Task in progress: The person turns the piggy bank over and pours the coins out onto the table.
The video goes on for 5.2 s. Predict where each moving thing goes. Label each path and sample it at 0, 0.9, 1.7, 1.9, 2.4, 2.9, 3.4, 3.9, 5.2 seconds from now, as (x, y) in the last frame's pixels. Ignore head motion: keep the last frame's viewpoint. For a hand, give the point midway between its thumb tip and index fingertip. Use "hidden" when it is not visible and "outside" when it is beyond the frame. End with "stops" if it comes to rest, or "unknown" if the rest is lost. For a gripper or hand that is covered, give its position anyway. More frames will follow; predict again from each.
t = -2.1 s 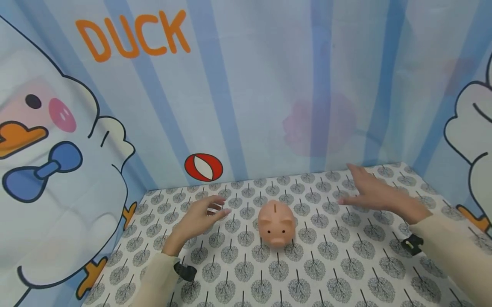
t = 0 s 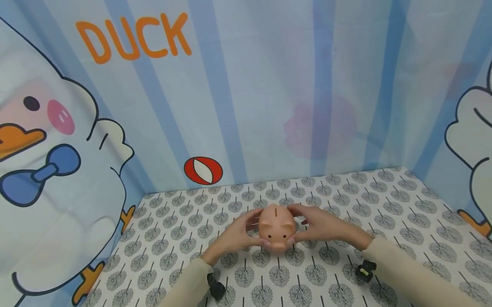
pink piggy bank: (277, 228) (276, 227) (275, 223) (274, 222) (276, 220) (282, 214) (281, 220) (279, 221) (284, 222)
round black plug: hidden hidden hidden hidden hidden (284, 233) (282, 237) (281, 234) (285, 222)

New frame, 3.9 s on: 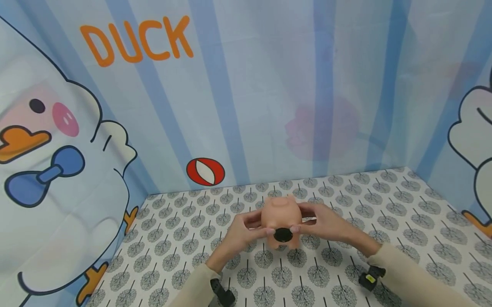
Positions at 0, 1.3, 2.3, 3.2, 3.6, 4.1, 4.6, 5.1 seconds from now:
pink piggy bank: (281, 222) (286, 223) (285, 231) stops
round black plug: (283, 235) (287, 223) (286, 229) (283, 224) (283, 225) (284, 225) (287, 224) (288, 222)
left hand: (269, 213) (267, 220) (276, 223) (275, 220) (275, 220) (277, 221) (280, 220) (282, 218)
right hand: (285, 211) (286, 217) (285, 223) (289, 215) (288, 215) (284, 224) (286, 222) (287, 220)

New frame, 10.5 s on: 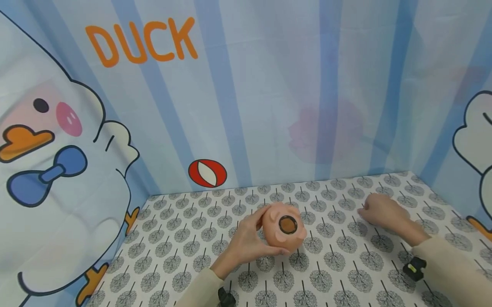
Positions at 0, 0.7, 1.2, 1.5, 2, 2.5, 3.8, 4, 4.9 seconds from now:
left hand: (278, 220) (279, 220) (282, 222) (282, 225) (279, 220) (273, 212) (275, 210) stops

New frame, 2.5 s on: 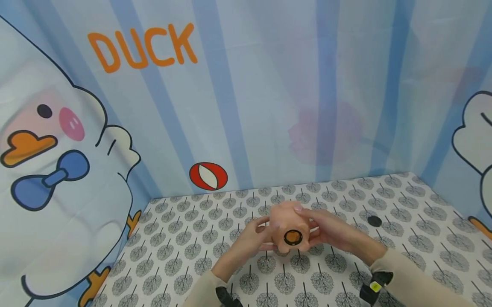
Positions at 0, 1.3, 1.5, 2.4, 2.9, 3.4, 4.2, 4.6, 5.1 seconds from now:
right hand: (289, 211) (292, 208) (292, 206) (293, 210) (290, 218) (289, 220) (289, 219) (287, 217) (288, 221)

